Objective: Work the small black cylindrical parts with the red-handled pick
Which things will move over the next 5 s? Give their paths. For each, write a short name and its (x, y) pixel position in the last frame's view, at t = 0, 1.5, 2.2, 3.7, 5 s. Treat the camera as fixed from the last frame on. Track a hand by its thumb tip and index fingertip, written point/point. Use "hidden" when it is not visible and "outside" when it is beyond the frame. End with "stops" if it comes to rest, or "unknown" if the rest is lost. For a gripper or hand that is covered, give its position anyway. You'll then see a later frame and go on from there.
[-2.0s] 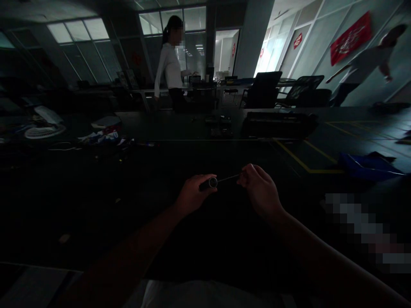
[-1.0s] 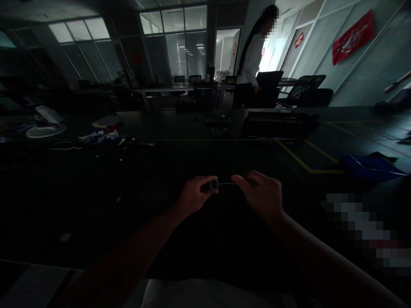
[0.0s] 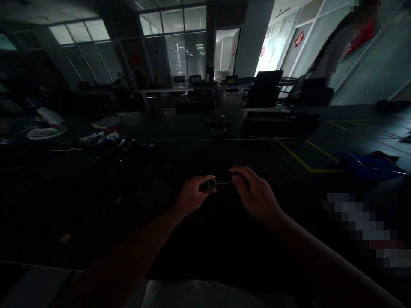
red-handled pick: (234, 182) (237, 174) (235, 179) stops
right hand: (233, 177)/(228, 170) (246, 165)/(240, 170) (235, 175)/(233, 174) (238, 172)/(231, 166) (240, 174)/(232, 175)

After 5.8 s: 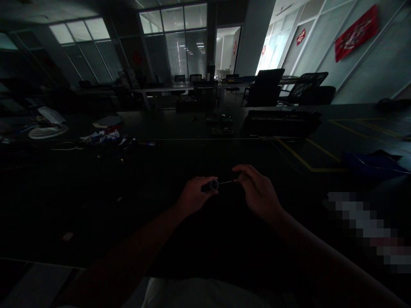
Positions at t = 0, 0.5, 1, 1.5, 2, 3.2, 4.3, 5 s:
right hand: (240, 174)/(231, 170) (238, 174)/(237, 171) (248, 163)/(242, 169) (243, 167)/(239, 171) (237, 173)/(235, 176) (246, 162)/(242, 169) (231, 174)/(234, 179) (235, 175)/(229, 169)

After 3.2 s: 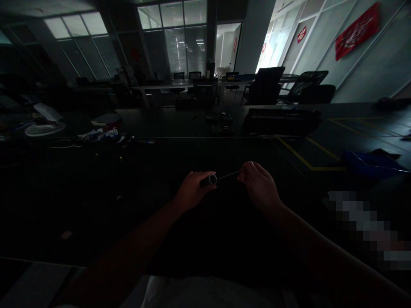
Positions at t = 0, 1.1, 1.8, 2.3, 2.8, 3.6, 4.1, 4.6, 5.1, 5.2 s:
red-handled pick: (237, 173) (234, 176) (234, 179) (234, 178) (235, 174) (236, 174) (234, 177) (234, 178) (236, 179) (236, 181)
right hand: (246, 161)/(243, 168) (232, 172)/(235, 177) (236, 174)/(229, 167) (236, 173)/(232, 165) (238, 170)/(237, 171) (239, 167)/(237, 173) (233, 174)/(232, 174) (235, 175)/(230, 171) (237, 172)/(234, 178) (236, 171)/(235, 179)

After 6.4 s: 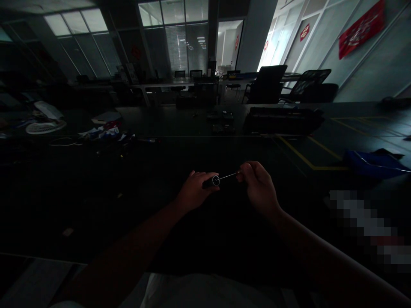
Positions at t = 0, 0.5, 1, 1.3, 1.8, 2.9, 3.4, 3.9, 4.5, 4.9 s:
right hand: (246, 163)/(241, 169) (236, 174)/(232, 173) (236, 175)/(230, 168) (236, 171)/(229, 171) (235, 171)/(231, 169) (245, 163)/(240, 168) (234, 171)/(238, 177) (235, 170)/(233, 172) (237, 171)/(233, 167) (237, 170)/(235, 167)

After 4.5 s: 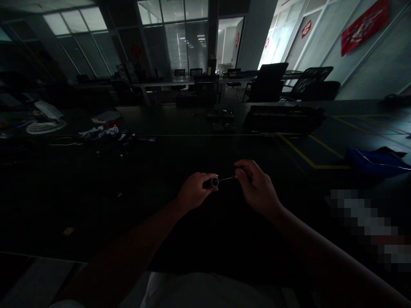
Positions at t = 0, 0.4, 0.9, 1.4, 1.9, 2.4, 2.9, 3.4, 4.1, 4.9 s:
red-handled pick: (236, 177) (237, 177) (240, 173) (239, 172) (237, 175) (238, 171) (241, 168) (239, 171) (237, 176) (237, 175)
right hand: (237, 170)/(233, 166) (237, 169)/(235, 166) (246, 159)/(244, 169) (244, 161)/(242, 169) (241, 167)/(236, 168) (240, 168)/(238, 167) (251, 156)/(245, 164) (244, 162)/(241, 167) (232, 171)/(241, 178) (240, 168)/(235, 166)

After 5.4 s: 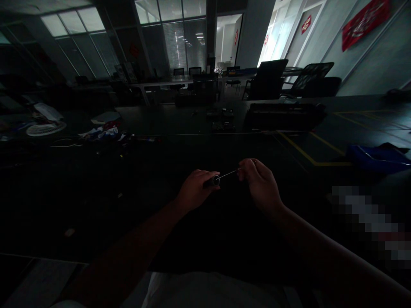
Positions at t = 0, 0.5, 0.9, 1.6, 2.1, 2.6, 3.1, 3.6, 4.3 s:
right hand: (245, 158)/(240, 166) (245, 158)/(240, 165) (235, 164)/(238, 174) (236, 170)/(230, 169) (243, 161)/(237, 165) (243, 159)/(238, 165) (240, 164)/(236, 166) (243, 164)/(239, 165) (237, 166)/(235, 171)

